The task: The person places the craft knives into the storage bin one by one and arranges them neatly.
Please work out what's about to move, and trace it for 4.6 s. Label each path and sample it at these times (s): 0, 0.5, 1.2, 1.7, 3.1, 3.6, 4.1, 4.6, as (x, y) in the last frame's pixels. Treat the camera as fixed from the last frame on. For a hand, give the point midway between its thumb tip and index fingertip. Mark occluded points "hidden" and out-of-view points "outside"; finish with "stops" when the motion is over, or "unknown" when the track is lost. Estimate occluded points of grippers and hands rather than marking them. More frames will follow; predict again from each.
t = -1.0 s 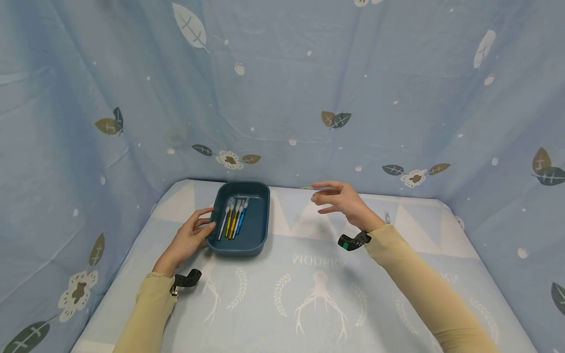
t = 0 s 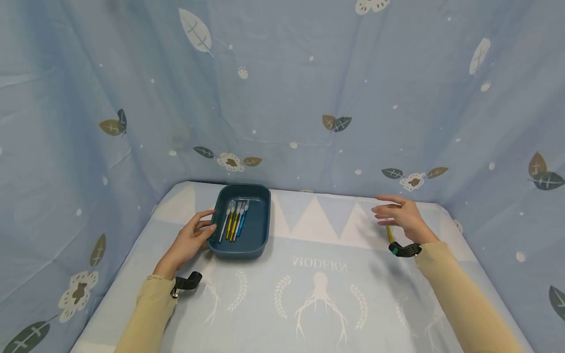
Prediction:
yellow craft knife with clear cap: (389, 232) (389, 232) (389, 232) (390, 239) (388, 238) (386, 235) (375, 225) (362, 209)
right hand: (374, 202) (383, 213) (387, 223) (385, 232) (386, 232) (383, 227) (370, 216) (359, 204)

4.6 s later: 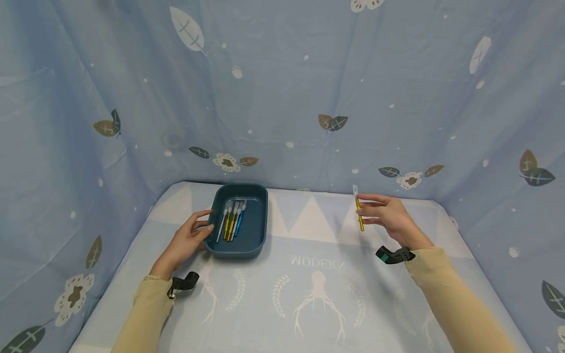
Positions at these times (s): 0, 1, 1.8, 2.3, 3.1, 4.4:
yellow craft knife with clear cap: (358, 210) (308, 199) (269, 194) (249, 198) (229, 209) (220, 213)
right hand: (355, 204) (305, 193) (265, 187) (245, 192) (224, 202) (218, 206)

